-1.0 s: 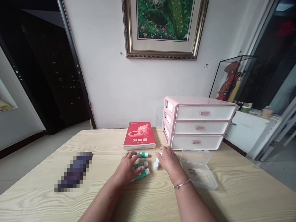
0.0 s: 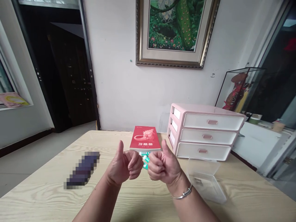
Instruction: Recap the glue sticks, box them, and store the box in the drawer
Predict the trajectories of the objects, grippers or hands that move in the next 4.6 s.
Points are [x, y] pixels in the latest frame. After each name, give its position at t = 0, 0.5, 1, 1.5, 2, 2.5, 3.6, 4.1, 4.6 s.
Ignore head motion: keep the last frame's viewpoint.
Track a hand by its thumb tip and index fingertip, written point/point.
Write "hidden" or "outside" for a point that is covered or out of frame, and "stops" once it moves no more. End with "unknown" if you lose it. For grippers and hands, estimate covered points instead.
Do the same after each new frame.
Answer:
white glue stick cap: [161, 172] [161, 172] [161, 172] [161, 172] [161, 172] [160, 172] [155, 162] [152, 165] [154, 168]
left hand: [122, 140]/[128, 167] [120, 137]/[123, 168] [115, 138]/[118, 168] [109, 145]/[113, 182] [148, 157]/[145, 157] [150, 173]/[150, 164] [150, 169]/[150, 173] [150, 169]/[150, 173] [153, 173]/[153, 174]
right hand: [163, 139]/[161, 164] [174, 136]/[170, 160] [176, 139]/[170, 166] [180, 146]/[173, 178] [162, 149]/[166, 156] [158, 173]/[162, 173] [158, 161]/[156, 159] [153, 166]/[151, 161] [154, 161]/[158, 171]

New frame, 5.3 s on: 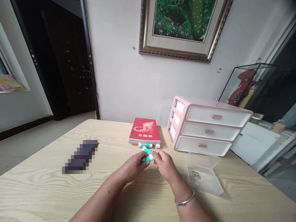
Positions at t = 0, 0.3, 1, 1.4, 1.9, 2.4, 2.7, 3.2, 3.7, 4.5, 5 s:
green and white glue stick: [148, 150] [148, 150] [148, 150] [148, 150] [148, 150] [148, 150] [148, 150] [148, 157] [148, 153] [153, 157] [150, 159]
green and white glue stick: [147, 158] [147, 158] [139, 159] [141, 157] [193, 164] [198, 171] [201, 173] stops
white glue stick cap: [158, 158] [158, 158] [158, 158] [158, 158] [158, 158] [158, 158] [158, 158] [158, 159] [160, 151] [157, 157] [156, 160]
white glue stick cap: [152, 157] [152, 155] [146, 153] [142, 152] [186, 159] [192, 169] stops
left hand: [149, 162]/[149, 161] [151, 160]/[152, 161] [142, 149]/[140, 164] [141, 150]/[141, 163] [149, 153]/[152, 156] [145, 150]/[145, 157] [144, 159]/[151, 151] [147, 159]/[148, 157] [151, 155]/[151, 161] [152, 161]/[150, 167] [154, 163]/[153, 165]
right hand: [152, 151]/[151, 156] [154, 151]/[148, 152] [152, 152]/[145, 155] [140, 163]/[140, 153] [191, 166]/[187, 159] [198, 172]/[195, 167] [169, 159]/[164, 156] [157, 161]/[156, 159] [163, 148]/[157, 145] [159, 159]/[155, 151] [157, 157]/[156, 163]

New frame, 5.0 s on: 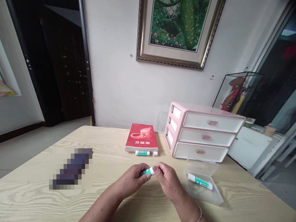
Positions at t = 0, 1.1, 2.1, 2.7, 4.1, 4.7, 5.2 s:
green and white glue stick: [142, 153] [142, 153] [142, 153] [142, 153] [142, 153] [143, 160] [140, 163]
green and white glue stick: [148, 172] [150, 169] [142, 170] [188, 172] [202, 188] stops
white glue stick cap: [153, 170] [155, 166] [145, 161] [180, 167] [192, 184] stops
left hand: [152, 173]/[151, 176] [151, 173]/[151, 172] [140, 156]/[146, 166] [140, 157]/[147, 155] [138, 165]/[140, 152] [143, 165]/[143, 155] [137, 165]/[140, 160]
right hand: [154, 167]/[153, 173] [158, 159]/[158, 176] [148, 171]/[146, 164] [186, 175]/[183, 167] [156, 158]/[155, 152] [154, 158]/[152, 153] [153, 158]/[151, 154]

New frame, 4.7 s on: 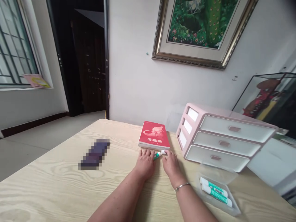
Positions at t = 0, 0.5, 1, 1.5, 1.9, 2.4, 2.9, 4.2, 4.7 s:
green and white glue stick: [156, 155] [154, 158] [154, 158] [154, 156] [163, 157] [163, 159] [160, 160] [153, 160] [151, 160]
white glue stick cap: [163, 152] [163, 151] [163, 153] [166, 154] [169, 153] [168, 157] [166, 157] [158, 155] [153, 152]
left hand: [154, 160]/[155, 151] [150, 159]/[152, 156] [150, 160]/[151, 157] [152, 158]/[153, 157] [160, 160]/[161, 160] [160, 161]/[159, 165] [159, 162]/[159, 162] [152, 150]/[153, 163] [148, 149]/[146, 162]
right hand: [165, 156]/[163, 151] [164, 155]/[163, 151] [163, 155]/[162, 150] [163, 154]/[163, 151] [166, 153]/[162, 148] [164, 157]/[160, 150] [161, 155]/[159, 158] [163, 153]/[156, 156] [158, 156]/[152, 159]

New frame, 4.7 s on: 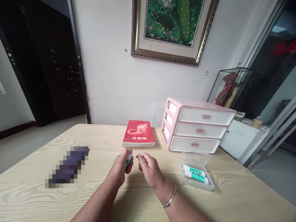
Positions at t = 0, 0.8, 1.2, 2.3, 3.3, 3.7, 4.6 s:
green and white glue stick: [128, 160] [175, 163] [194, 177] hidden hidden hidden hidden
white glue stick cap: [130, 152] [168, 159] [188, 174] hidden hidden hidden hidden
clear plastic hinged box: [196, 175] [196, 175] [196, 175] [153, 194] [153, 196] [152, 192] [154, 195]
left hand: [130, 150]/[129, 163] [147, 160]/[152, 162] [145, 161]/[146, 166] [145, 175]/[145, 169] [143, 207]/[145, 186] [142, 205]/[145, 184] [144, 210]/[146, 189]
right hand: [140, 155]/[136, 158] [173, 166]/[169, 157] [195, 178]/[190, 173] [162, 205]/[160, 191] [166, 204]/[159, 188] [166, 203]/[158, 188] [165, 204]/[160, 192]

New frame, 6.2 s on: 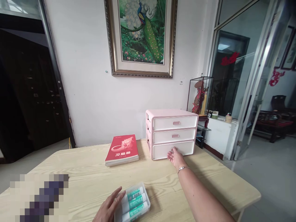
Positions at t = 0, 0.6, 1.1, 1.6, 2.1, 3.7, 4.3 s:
clear plastic hinged box: [133, 203] [130, 204] [139, 169] [174, 154] [177, 161] hidden hidden
white drawer with pink handle: [173, 150] [184, 163] [193, 173] [194, 174] [195, 172] [173, 151] [172, 153]
left hand: [125, 221]/[126, 191] [125, 219]/[125, 194] [140, 178]/[135, 164] [180, 158]/[171, 149] [177, 164]/[175, 158] [117, 185]/[121, 185] [109, 175]/[113, 159]
right hand: [173, 147]/[171, 150] [181, 159]/[180, 162] [188, 167]/[187, 170] [190, 166]/[188, 172] [189, 168]/[188, 172] [171, 148]/[172, 151] [128, 166]/[129, 155]

